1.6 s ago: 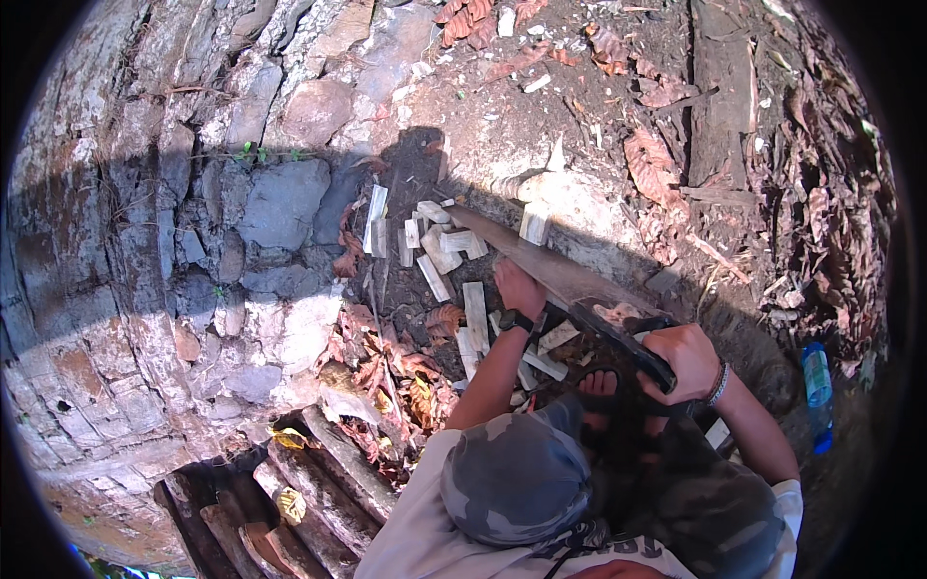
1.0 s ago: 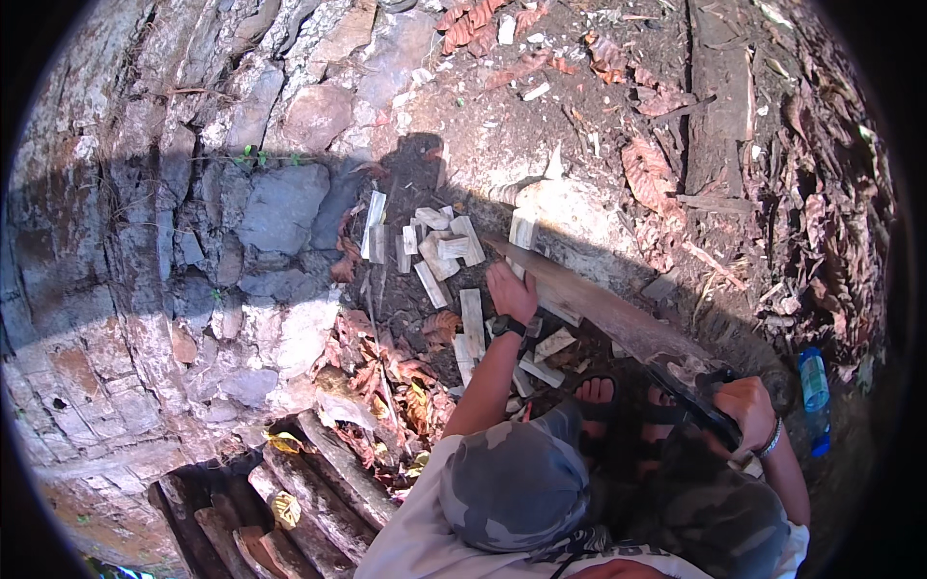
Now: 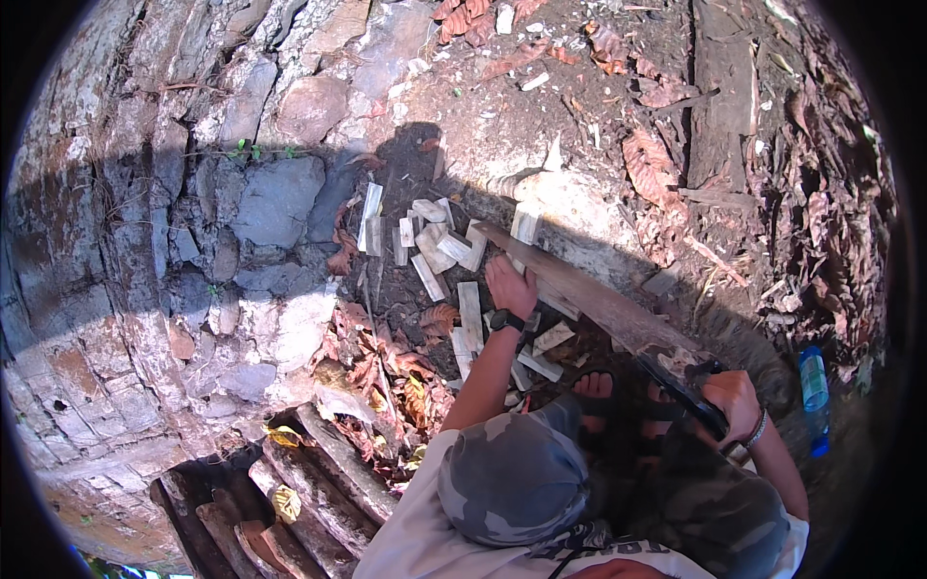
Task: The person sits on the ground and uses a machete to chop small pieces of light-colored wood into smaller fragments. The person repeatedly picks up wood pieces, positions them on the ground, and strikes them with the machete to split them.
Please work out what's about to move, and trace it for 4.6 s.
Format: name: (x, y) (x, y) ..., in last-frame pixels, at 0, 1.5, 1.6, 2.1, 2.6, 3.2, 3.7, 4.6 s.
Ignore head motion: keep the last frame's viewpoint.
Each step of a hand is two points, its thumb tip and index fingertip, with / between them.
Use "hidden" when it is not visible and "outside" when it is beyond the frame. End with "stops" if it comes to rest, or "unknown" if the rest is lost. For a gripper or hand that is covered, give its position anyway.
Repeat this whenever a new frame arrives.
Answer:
hand saw with black handle: (611, 314) (608, 316) (604, 315) (625, 329) (630, 327) (641, 327) (650, 291) (672, 260)
pale wood strip with saw cut: (521, 237) (528, 243) (525, 241) (525, 238) (515, 235) (526, 231) (513, 228) (555, 258)
left hand: (528, 270)/(510, 260) (529, 273)/(510, 262) (529, 274)/(510, 261) (529, 268)/(509, 261) (520, 267)/(506, 260) (531, 256)/(510, 251) (521, 245)/(503, 243) (550, 289)/(517, 265)
right hand: (694, 422)/(708, 407) (697, 428)/(710, 412) (688, 422)/(699, 406) (703, 434)/(716, 420) (713, 436)/(729, 423) (717, 446)/(736, 428) (733, 444)/(744, 421) (713, 380)/(721, 362)

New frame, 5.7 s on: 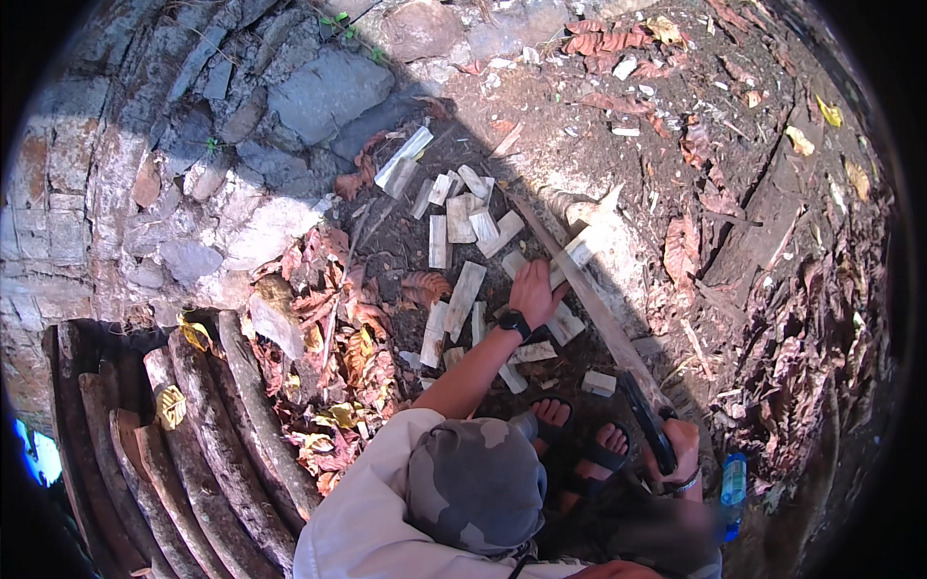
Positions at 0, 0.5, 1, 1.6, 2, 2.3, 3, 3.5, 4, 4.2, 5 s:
hand saw with black handle: (608, 330) (607, 326) (602, 323) (624, 354) (607, 334) (632, 349) (597, 321) (597, 323) (608, 335) (604, 336) (588, 303)
pale wood strip with saw cut: (572, 258) (564, 258) (565, 260) (567, 261) (563, 260) (553, 253) (570, 267) (567, 258) stops
right hand: (650, 451)/(664, 443) (652, 449)/(666, 443) (643, 442)/(660, 436) (661, 470)/(676, 465) (646, 447)/(662, 443) (666, 466)/(682, 457) (625, 431)/(640, 423) (630, 441)/(644, 432) (649, 455)/(665, 447) (638, 457)/(651, 450) (625, 426)/(641, 418)

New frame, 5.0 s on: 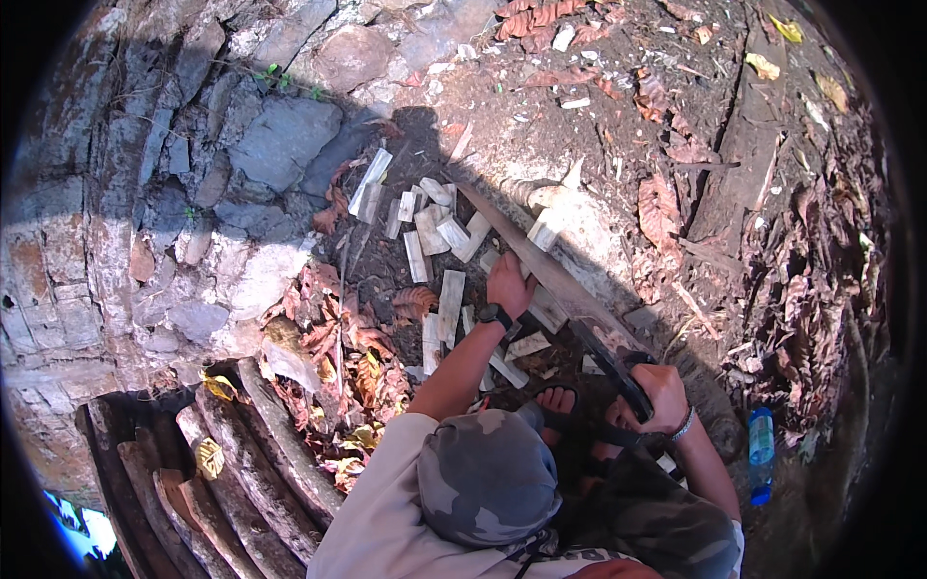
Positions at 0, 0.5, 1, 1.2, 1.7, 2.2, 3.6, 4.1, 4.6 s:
hand saw with black handle: (565, 288) (553, 280) (575, 295) (599, 316) (590, 315) (609, 333) (594, 319) (566, 298) (574, 289)
right hand: (625, 406)/(641, 395) (612, 390)/(624, 378) (633, 404)/(649, 395) (655, 429)/(671, 422) (645, 435)/(662, 423) (658, 444)/(675, 437) (652, 436)/(667, 425) (618, 419)/(631, 406) (635, 393)/(643, 378)

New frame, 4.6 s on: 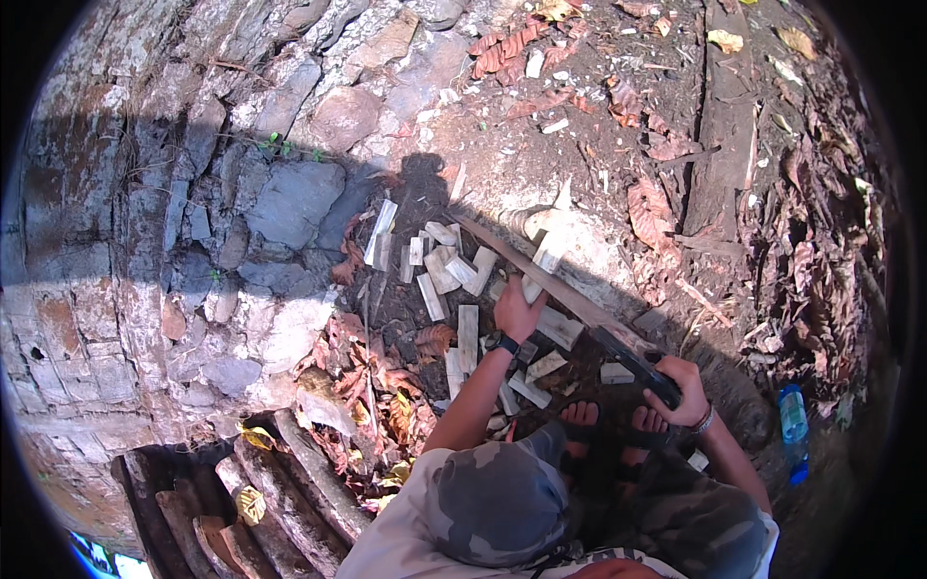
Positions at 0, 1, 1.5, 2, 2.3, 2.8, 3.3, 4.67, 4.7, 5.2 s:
hand saw with black handle: (577, 303) (696, 290) (702, 311) (728, 408) (728, 408) (728, 408) (728, 408) (691, 299) (689, 294) (690, 278)
pale wood strip with saw cut: (542, 265) (535, 264) (634, 249) (764, 353) (757, 356) (757, 360) (755, 348) (533, 264) (528, 266) (547, 265)
left hand: (543, 293)/(520, 283) (548, 313)/(540, 283) (612, 320)/(592, 254) (715, 408)/(725, 320) (721, 421)/(732, 343) (722, 413)/(723, 349) (708, 407)/(708, 336) (539, 295)/(512, 279) (536, 296)/(510, 281) (555, 287)/(530, 277)
right hand: (649, 391)/(655, 375) (694, 403)/(707, 388) (717, 397)/(743, 351) (794, 405)/(825, 354) (795, 391)/(823, 353) (790, 375)/(816, 347) (785, 385)/(815, 338) (709, 383)/(724, 347) (703, 388)/(718, 353) (690, 417)/(700, 388)

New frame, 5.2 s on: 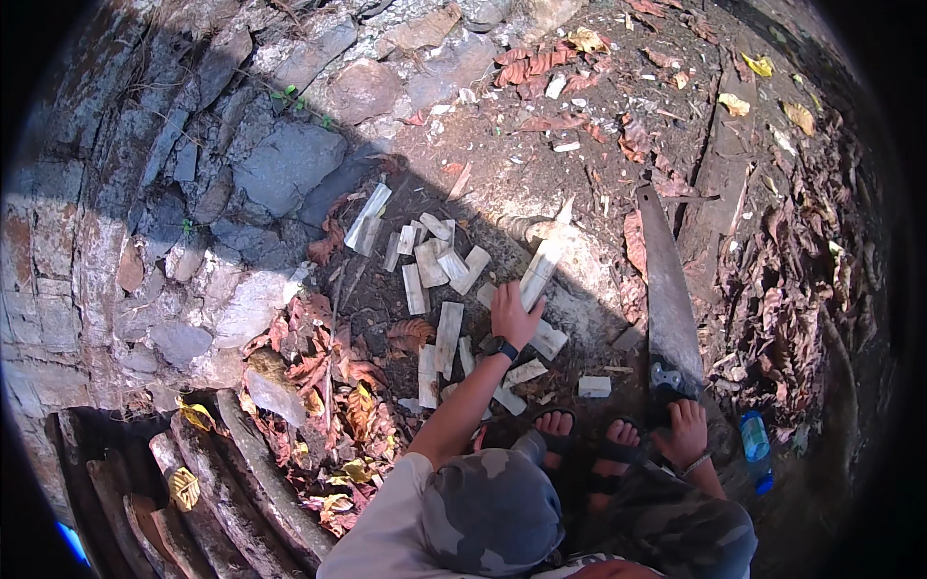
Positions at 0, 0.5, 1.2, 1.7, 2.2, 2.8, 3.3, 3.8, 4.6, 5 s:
hand saw with black handle: (669, 307) (670, 308) (689, 303) (566, 318) (563, 314) (557, 305) (546, 299) (562, 309) (595, 338) (592, 336)
right hand: (659, 435)/(670, 408) (660, 431)/(664, 406) (687, 415)/(696, 409) (627, 430)/(640, 424) (625, 417)/(638, 412) (623, 413)/(637, 405) (613, 404)/(632, 395) (624, 403)/(640, 393) (659, 440)/(677, 427) (657, 434)/(671, 423)

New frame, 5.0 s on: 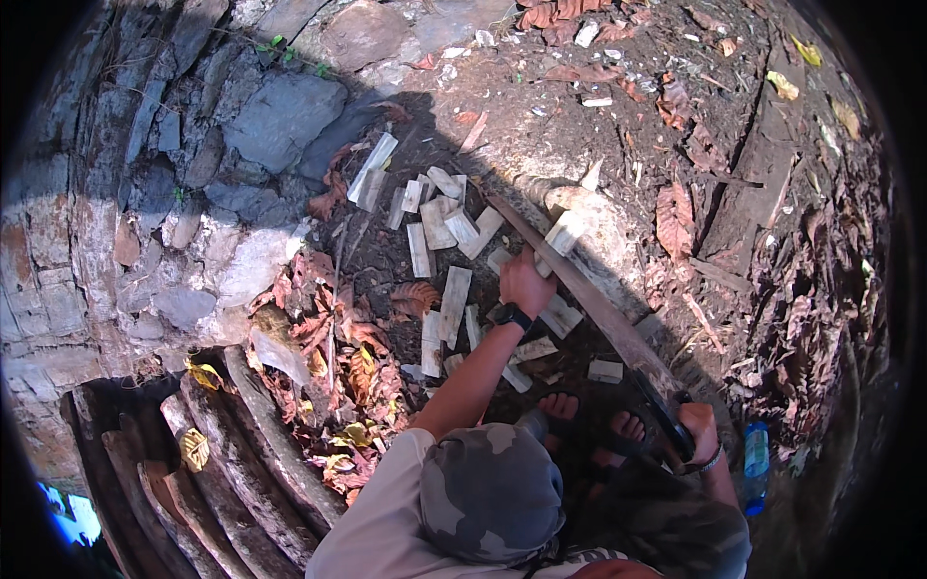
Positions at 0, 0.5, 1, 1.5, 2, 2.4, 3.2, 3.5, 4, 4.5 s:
hand saw with black handle: (608, 318) (608, 321) (577, 295) (616, 328) (621, 342) (591, 313) (584, 304) (577, 301) (570, 290) (570, 290)
pale wood strip with saw cut: (555, 245) (551, 245) (570, 259) (558, 246) (544, 244) stops
right hand: (662, 437)/(678, 429) (659, 438)/(679, 430) (625, 425)/(644, 414) (668, 445)/(686, 437) (672, 458)/(692, 450) (641, 438)/(658, 427) (633, 431)/(652, 419) (629, 427)/(649, 421) (620, 422)/(643, 412) (620, 419)/(639, 409)

